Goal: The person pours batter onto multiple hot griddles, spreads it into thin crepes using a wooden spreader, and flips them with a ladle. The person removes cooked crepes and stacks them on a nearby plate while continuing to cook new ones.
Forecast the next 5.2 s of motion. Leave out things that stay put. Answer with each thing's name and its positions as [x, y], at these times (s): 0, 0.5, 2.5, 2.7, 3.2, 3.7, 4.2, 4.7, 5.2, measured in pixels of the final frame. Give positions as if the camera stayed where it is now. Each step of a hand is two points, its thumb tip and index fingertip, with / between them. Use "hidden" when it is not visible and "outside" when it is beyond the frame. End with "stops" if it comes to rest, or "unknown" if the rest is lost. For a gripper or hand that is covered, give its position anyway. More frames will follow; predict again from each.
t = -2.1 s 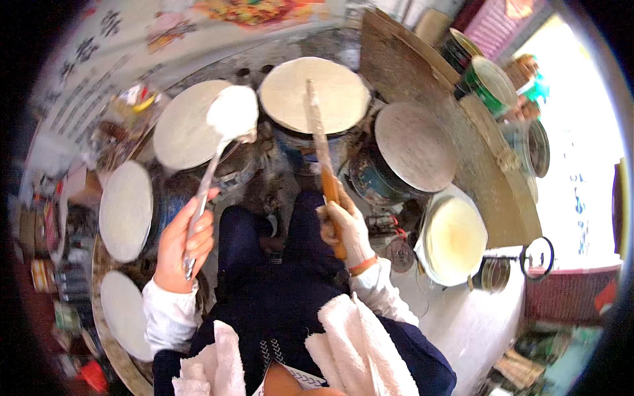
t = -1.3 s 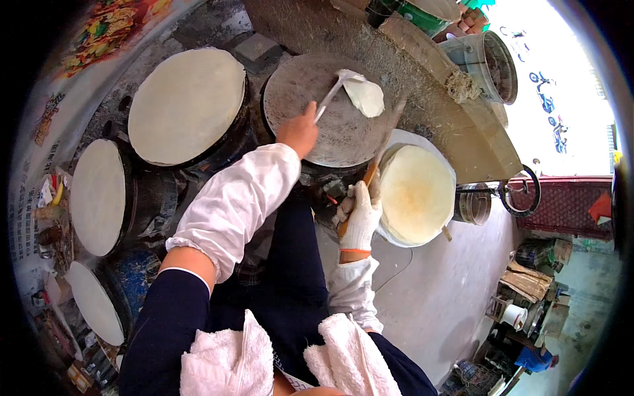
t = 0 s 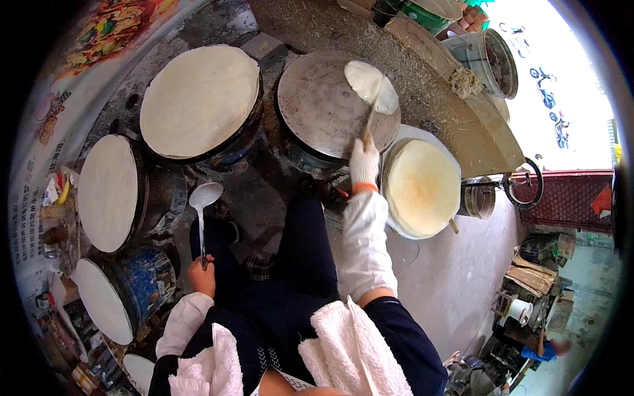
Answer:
long wooden spreader: [371, 119] [373, 105] [325, 126] [368, 106] [311, 125] [283, 103] [279, 111] [336, 157] [371, 158]
right hand: [359, 140]/[367, 130] [370, 130]/[373, 122] [360, 148]/[355, 133] [377, 143]/[377, 132] [309, 153]/[310, 142] [271, 140]/[272, 133] [269, 143]/[270, 137] [328, 177]/[325, 174] [365, 183]/[364, 170]

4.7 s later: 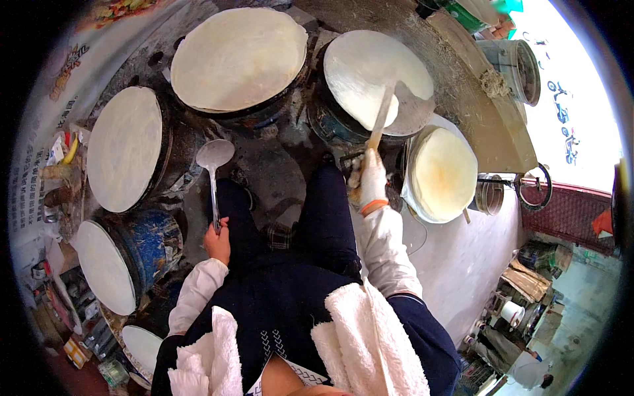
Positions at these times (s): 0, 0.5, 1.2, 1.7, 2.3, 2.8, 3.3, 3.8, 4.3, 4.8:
metal ladle: [213, 179] [231, 167] [234, 167] [233, 169] [315, 147] [325, 134] [356, 79] [366, 87] [341, 91] [225, 202]
long wooden spreader: [377, 131] [409, 138] [376, 149] [416, 129] [402, 118] [388, 121] [407, 133] [392, 126] [424, 125] [376, 109]
left hand: [224, 222]/[225, 220] [234, 214]/[234, 213] [237, 212]/[237, 210] [235, 214]/[235, 213] [302, 220]/[303, 215] [307, 176]/[313, 169] [355, 91]/[352, 93] [349, 100]/[363, 106] [324, 113]/[343, 117] [218, 236]/[237, 224]
right hand: [368, 149]/[364, 146] [402, 160]/[400, 148] [388, 183]/[390, 169] [405, 158]/[417, 145] [401, 130]/[406, 122] [386, 139]/[394, 126] [408, 153]/[412, 138] [388, 145]/[399, 129] [408, 141]/[418, 125] [371, 143]/[378, 125]

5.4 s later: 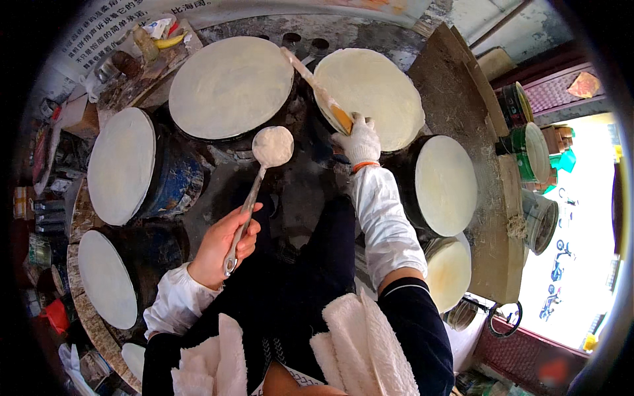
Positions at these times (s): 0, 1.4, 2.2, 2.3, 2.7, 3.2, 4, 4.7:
metal ladle: [259, 180] [381, 180] [383, 178] [392, 163] [410, 114] [394, 44] [253, 177] [259, 184]
long wooden spreader: [322, 94] hidden [450, 282] [449, 242] [421, 166] [400, 144] [411, 147] [400, 108]
thin round cooked crepe: [369, 98] [462, 271] [450, 271] stops
left hand: [245, 211]/[262, 206] [356, 194]/[365, 196] [363, 190]/[371, 190] [374, 175]/[382, 178] [403, 130]/[401, 130] [370, 75]/[373, 53] [248, 223]/[242, 233] [250, 223]/[251, 224]
right hand: [340, 136]/[356, 118] [448, 310]/[443, 311] [435, 281]/[435, 279] [430, 260]/[438, 253] [412, 190]/[418, 171] [388, 161]/[391, 152] [397, 173]/[410, 163] [394, 132]/[399, 123]

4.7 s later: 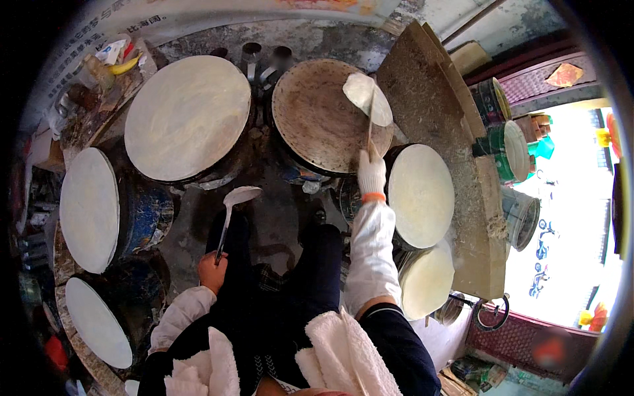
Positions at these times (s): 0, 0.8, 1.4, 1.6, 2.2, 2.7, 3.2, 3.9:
metal ladle: [228, 216] [231, 215] [223, 217] [221, 218] [223, 220] [214, 215] [200, 217] [205, 214]
long wooden spreader: [371, 124] [335, 112] [324, 119] [353, 97] [351, 123] [288, 136] [273, 106] [278, 157]
left hand: [223, 258]/[224, 257] [226, 256]/[225, 256] [223, 260]/[221, 263] [222, 262]/[220, 264] [224, 263]/[223, 265] [216, 260]/[217, 262] [208, 262]/[209, 263] [209, 258]/[209, 261]
right hand: [365, 151]/[370, 140] [349, 142]/[350, 128] [350, 152]/[346, 135] [364, 130]/[364, 116] [359, 158]/[360, 145] [282, 161]/[283, 150] [263, 135]/[265, 127] [278, 195]/[279, 186]

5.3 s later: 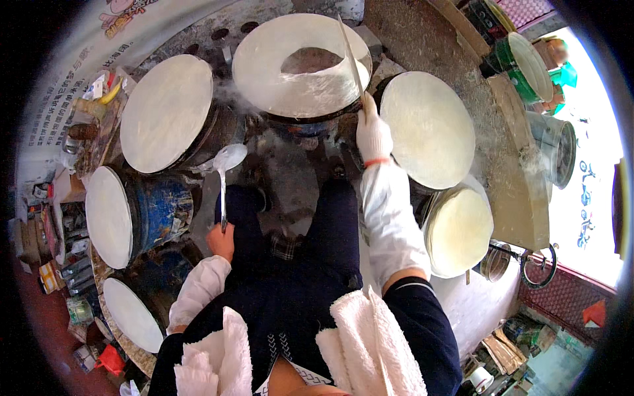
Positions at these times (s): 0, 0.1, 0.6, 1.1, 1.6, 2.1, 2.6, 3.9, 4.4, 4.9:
metal ladle: [223, 180] [221, 182] [223, 180] [222, 179] [212, 144] [259, 70] [224, 101] [160, 296] [121, 280] [103, 201]
long wooden spreader: [355, 71] [362, 83] [318, 74] [325, 87] [316, 86] [371, 107] [299, 103] [156, 256] [123, 181] [131, 177]
left hand: [230, 224]/[228, 229] [230, 225]/[228, 229] [231, 224]/[229, 228] [229, 225]/[228, 228] [202, 188]/[219, 182] [260, 83]/[265, 91] [215, 116]/[233, 112] [163, 313]/[178, 295] [132, 292]/[134, 279] [113, 206]/[117, 203]
right hand: [364, 115]/[369, 98] [362, 126]/[370, 107] [328, 107]/[334, 90] [323, 119]/[333, 96] [320, 103]/[322, 79] [363, 141]/[374, 126] [296, 121]/[303, 103] [190, 273]/[185, 260] [144, 193]/[142, 178] [158, 192]/[152, 174]

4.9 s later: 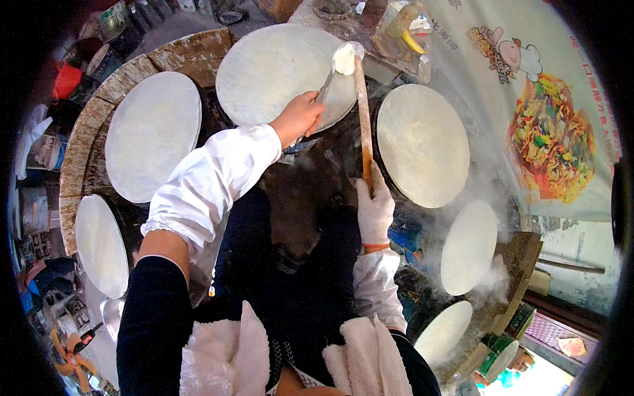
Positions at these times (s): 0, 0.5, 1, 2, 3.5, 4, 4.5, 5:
metal ladle: [327, 84] [308, 75] [303, 82] [234, 110] [234, 104] [265, 77] [215, 92] [208, 111]
long wooden spreader: [365, 129] [352, 144] [333, 107] [337, 89] [333, 112] [314, 124] [325, 118] [300, 83]
left hand: [325, 106]/[328, 108] [310, 96]/[308, 101] [307, 101]/[308, 107] [226, 128]/[245, 122] [228, 124]/[243, 121] [268, 90]/[275, 94] [213, 103]/[227, 97] [201, 133]/[218, 123]
right hand: [362, 182]/[376, 164] [348, 171]/[357, 156] [328, 134]/[336, 122] [334, 120]/[345, 110] [334, 158]/[344, 143] [333, 177]/[341, 157] [325, 146]/[333, 129] [316, 117]/[321, 98]

